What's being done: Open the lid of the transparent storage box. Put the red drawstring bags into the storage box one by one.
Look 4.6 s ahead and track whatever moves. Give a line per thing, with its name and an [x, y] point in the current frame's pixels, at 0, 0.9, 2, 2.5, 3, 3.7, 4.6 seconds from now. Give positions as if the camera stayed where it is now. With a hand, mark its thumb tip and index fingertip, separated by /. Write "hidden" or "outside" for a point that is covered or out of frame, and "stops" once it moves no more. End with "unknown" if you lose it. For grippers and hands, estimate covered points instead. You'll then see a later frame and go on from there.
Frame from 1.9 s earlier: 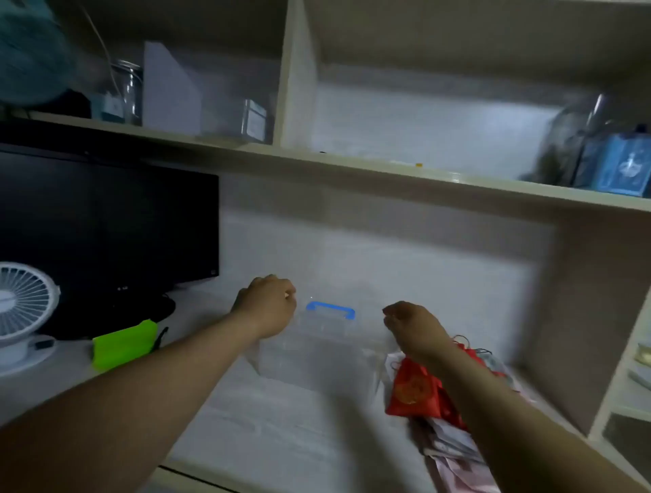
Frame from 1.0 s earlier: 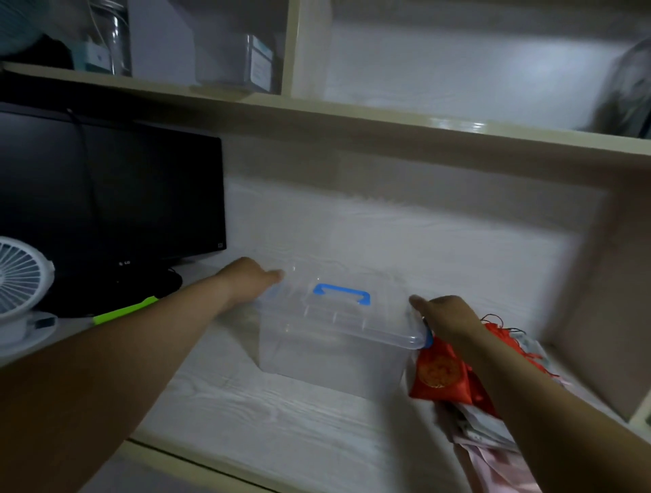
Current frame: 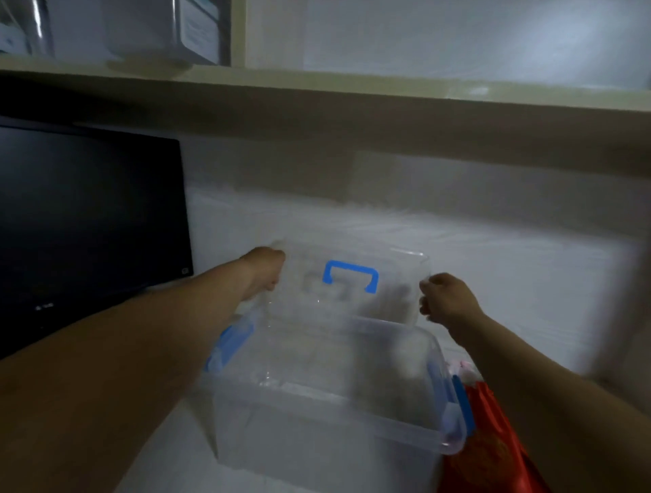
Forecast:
clear plastic lid with blue handle: [349, 287] [349, 309] stops
clear storage box with blue latches: [331, 407] [329, 433] [253, 435] [277, 453] stops
red drawstring bag with gold emblem: hidden hidden outside outside outside [495, 485] outside
red drawstring bag with gold emblem: [483, 457] [483, 457] [483, 457] [483, 457] [484, 433] [402, 395] hidden
left hand: [277, 261]/[279, 272] [285, 300]/[293, 294] [198, 357]/[224, 325] [325, 338]/[332, 308] outside/[488, 479] [416, 436]/[402, 422] [464, 389]/[460, 404]
right hand: [422, 283]/[421, 292] [449, 347]/[420, 339] [338, 397]/[336, 371] [466, 383]/[440, 368] outside [557, 464]/[567, 443] [515, 391]/[514, 408]

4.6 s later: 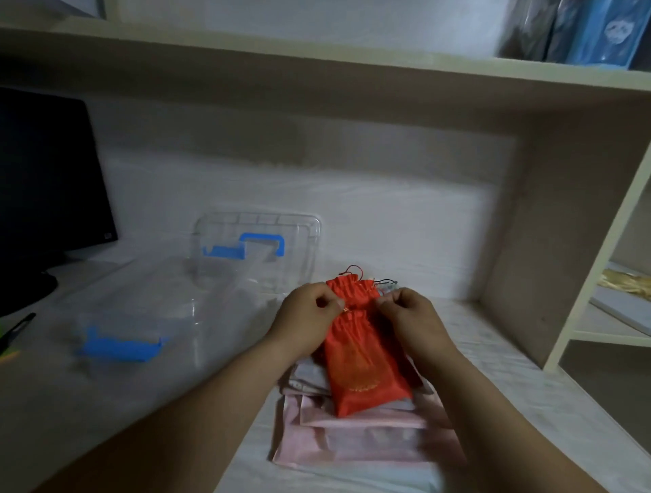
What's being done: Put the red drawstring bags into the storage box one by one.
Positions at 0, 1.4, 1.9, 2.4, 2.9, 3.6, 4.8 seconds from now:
red drawstring bag with gold emblem: [363, 361] [360, 341] [358, 334] [356, 359] [353, 371] [352, 359] [349, 364]
left hand: [342, 301]/[338, 311] [337, 309]/[328, 325] [314, 285]/[308, 300] [337, 283]/[331, 307] [351, 296]/[342, 321] [338, 293]/[341, 314] [343, 303]/[344, 309]
right hand: [378, 298]/[378, 311] [372, 297]/[379, 311] [391, 287]/[385, 298] [373, 286]/[369, 295] [364, 289]/[361, 296] [355, 308]/[350, 311] [348, 311]/[348, 323]

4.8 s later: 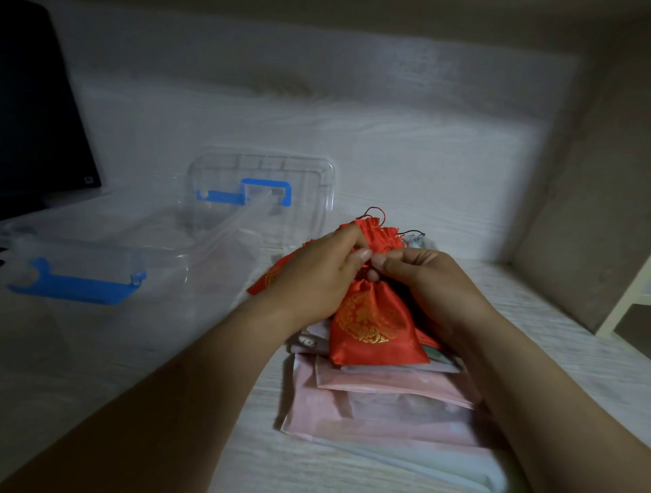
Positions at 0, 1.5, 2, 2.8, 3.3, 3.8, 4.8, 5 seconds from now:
red drawstring bag with gold emblem: [374, 321] [385, 320] [379, 312] [376, 317] [377, 316] [384, 318] [370, 282] [364, 259]
left hand: [366, 250]/[366, 258] [370, 275]/[364, 279] [369, 275]/[365, 274] [362, 275]/[352, 273] [362, 272]/[359, 274] [358, 273]/[358, 278] [362, 250]/[351, 269] [351, 218]/[348, 235]
right hand: [371, 260]/[372, 274] [375, 269]/[382, 271] [375, 266]/[383, 273] [368, 266]/[374, 271] [370, 265]/[372, 269] [372, 267]/[380, 274] [385, 242]/[388, 259] [380, 250]/[390, 243]

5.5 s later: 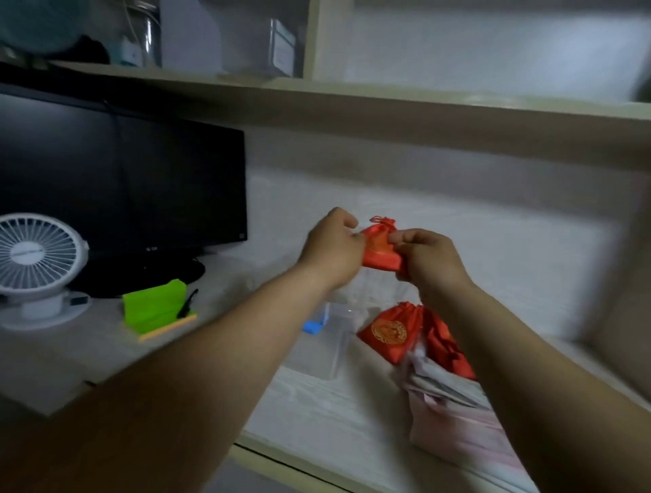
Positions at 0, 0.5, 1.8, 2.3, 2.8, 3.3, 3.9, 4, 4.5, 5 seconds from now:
red drawstring bag with gold emblem: [379, 247] [317, 305] stops
red drawstring bag with gold emblem: [391, 331] [391, 331] [413, 313] [396, 322] [406, 325] [410, 328] [408, 332] [410, 334] [412, 335] [422, 353]
left hand: [358, 233]/[357, 224] [352, 244]/[352, 236] [396, 313]/[403, 304] [385, 306]/[393, 308] [396, 289]/[400, 287] [394, 295]/[403, 302] [377, 292]/[389, 302] [379, 293]/[390, 302] [397, 281]/[406, 297] [412, 298]/[417, 308]
right hand: [401, 251]/[388, 244] [420, 274]/[416, 284] [459, 315]/[450, 336] [408, 298]/[407, 299] [415, 300]/[414, 306] [428, 299]/[431, 306] [446, 304]/[439, 303] [452, 308]/[443, 305] [445, 298]/[440, 306] [425, 300]/[422, 307]

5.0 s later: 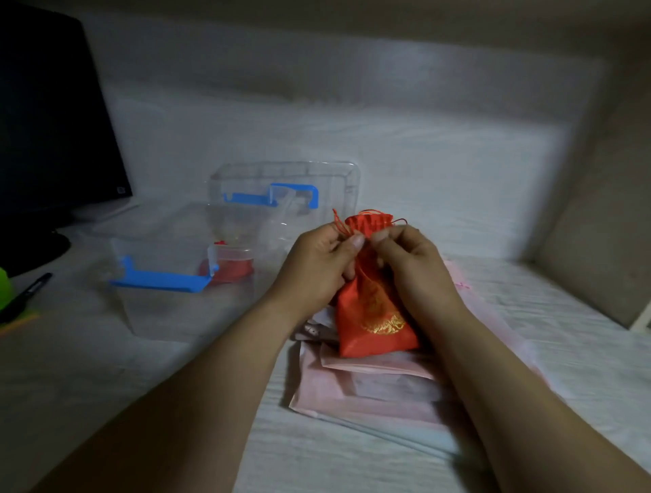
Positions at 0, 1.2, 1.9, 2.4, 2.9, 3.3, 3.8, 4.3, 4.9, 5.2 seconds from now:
red drawstring bag with gold emblem: [374, 307] [372, 308] [358, 316] [360, 314] [363, 314] [361, 315] [362, 316] [367, 317] [382, 305] [383, 300]
left hand: [356, 238]/[363, 251] [337, 240]/[347, 251] [367, 243]/[377, 227] [348, 250]/[350, 260] [358, 253]/[356, 267] [368, 266]/[363, 271] [365, 270]/[358, 274] [355, 268]/[354, 275] [363, 262]/[357, 273] [363, 255]/[357, 270]
right hand: [372, 239]/[369, 248] [367, 254]/[368, 254] [354, 266]/[355, 273] [360, 264]/[367, 270] [365, 258]/[368, 262] [370, 257]/[370, 263] [372, 257]/[373, 266] [366, 260]/[361, 259] [389, 238]/[385, 249] [390, 232]/[389, 249]

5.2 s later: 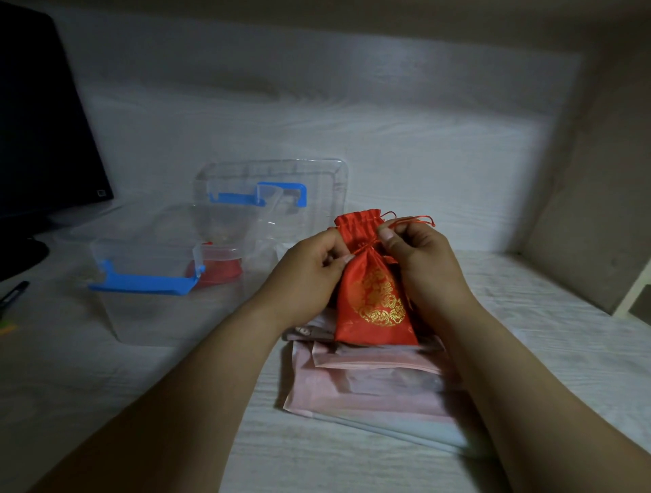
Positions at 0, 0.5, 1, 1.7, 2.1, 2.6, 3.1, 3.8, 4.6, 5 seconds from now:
red drawstring bag with gold emblem: [374, 296] [367, 280] [305, 205] [154, 298] stops
red drawstring bag with gold emblem: hidden hidden hidden [311, 273] [311, 273] [311, 273] [311, 273] [311, 273] [264, 256] [291, 265]
left hand: [353, 252]/[348, 267] [351, 251]/[339, 269] [281, 159]/[274, 161] [164, 166]/[163, 155] [230, 245]/[239, 233] [295, 293]/[312, 284] [338, 273]/[335, 253] [285, 239]/[284, 263] [297, 219]/[308, 217] [301, 242]/[323, 240]
right hand: [380, 227]/[379, 245] [383, 220]/[384, 256] [320, 190]/[328, 211] [289, 198]/[285, 217] [374, 258]/[372, 286] [420, 271]/[434, 280] [378, 275]/[401, 268] [368, 235]/[381, 243] [341, 222]/[329, 224] [350, 219]/[343, 227]

